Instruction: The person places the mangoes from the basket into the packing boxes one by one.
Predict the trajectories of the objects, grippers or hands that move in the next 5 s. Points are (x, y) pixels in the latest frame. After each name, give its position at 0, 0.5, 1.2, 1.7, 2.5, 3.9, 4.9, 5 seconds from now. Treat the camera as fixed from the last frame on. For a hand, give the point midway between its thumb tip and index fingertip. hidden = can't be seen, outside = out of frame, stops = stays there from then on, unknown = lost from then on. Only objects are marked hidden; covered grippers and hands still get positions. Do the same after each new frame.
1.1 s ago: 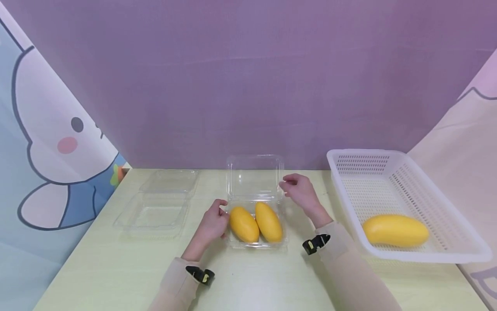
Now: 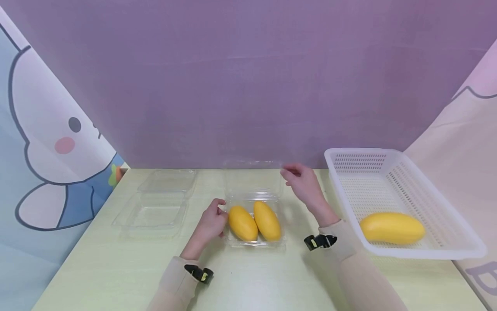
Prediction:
clear plastic clamshell box with two small mangoes: (254, 207) (254, 209) (254, 214) (254, 218) (255, 221) stops
right hand: (281, 169) (284, 168) (285, 185) (284, 196) (282, 207) (281, 212) (285, 229) (286, 232)

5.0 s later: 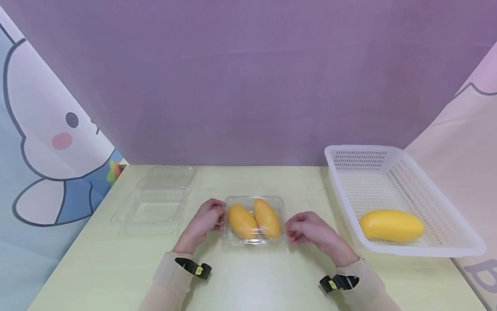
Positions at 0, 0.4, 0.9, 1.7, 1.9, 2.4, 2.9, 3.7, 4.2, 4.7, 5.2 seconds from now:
clear plastic clamshell box with two small mangoes: (255, 220) (255, 220) (255, 219) (255, 212) (256, 210) (257, 206) (260, 205) (267, 205) (271, 203) (277, 200) (282, 198)
left hand: (223, 208) (223, 208) (224, 207) (224, 206) (225, 209) (228, 212) (232, 211) (239, 212) (243, 212) (238, 216) (213, 211)
right hand: (285, 229) (285, 239) (283, 243) (283, 233) (283, 229) (283, 224) (287, 224) (257, 209) (261, 207) (267, 204) (272, 203)

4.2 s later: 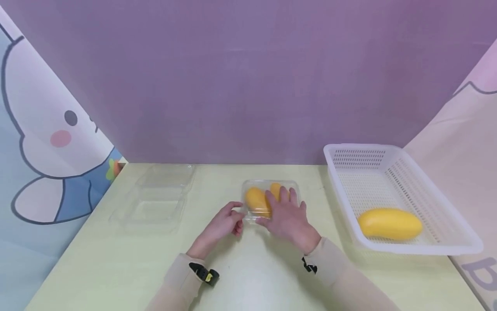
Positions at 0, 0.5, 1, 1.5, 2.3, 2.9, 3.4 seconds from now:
clear plastic clamshell box with two small mangoes: (270, 201) (276, 199) (281, 196) (285, 192) (288, 186) stops
left hand: (242, 210) (237, 214) (213, 209) (169, 197) (120, 194) (118, 204) (127, 205)
right hand: (260, 206) (266, 203) (271, 201) (278, 196) (282, 189) (284, 188) (292, 191)

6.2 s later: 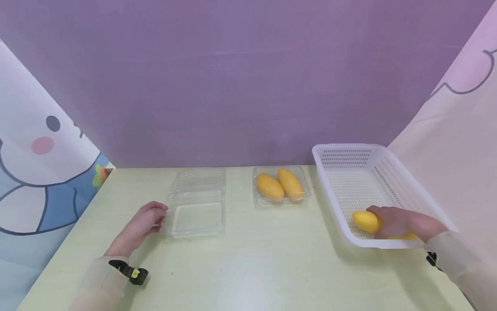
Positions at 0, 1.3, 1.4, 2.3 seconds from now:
clear plastic clamshell box: (196, 202) (206, 203) (207, 203) (210, 206)
large yellow mango: (383, 224) (369, 203) (368, 200) (362, 184)
left hand: (163, 211) (173, 212) (174, 213) (178, 215)
right hand: (369, 224) (351, 200) (351, 195) (348, 177)

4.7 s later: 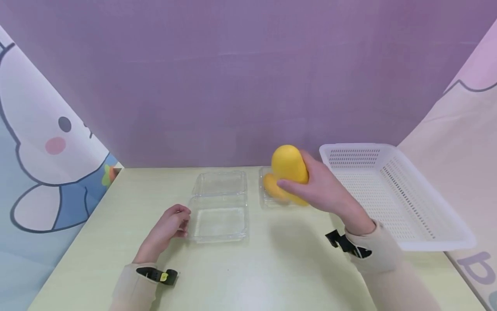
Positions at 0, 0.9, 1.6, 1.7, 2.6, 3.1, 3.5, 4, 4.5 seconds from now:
large yellow mango: (292, 175) (252, 178) (234, 190) (233, 192) (221, 208) (220, 214) (221, 217) stops
right hand: (281, 172) (242, 175) (224, 186) (222, 187) (209, 203) (207, 211) (207, 213) (209, 216) (214, 212)

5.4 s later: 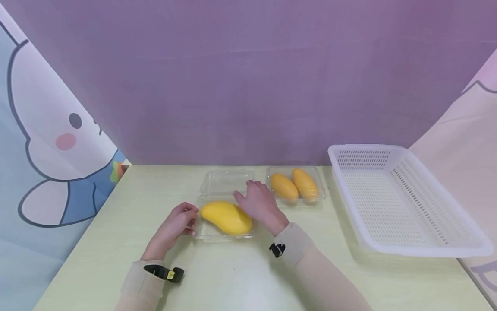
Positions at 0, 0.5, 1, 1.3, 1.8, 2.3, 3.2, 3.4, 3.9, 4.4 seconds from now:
right hand: (239, 189) (242, 197) (243, 192) (246, 184) (248, 176) (250, 172) (253, 168) (253, 168) (255, 170) (254, 181)

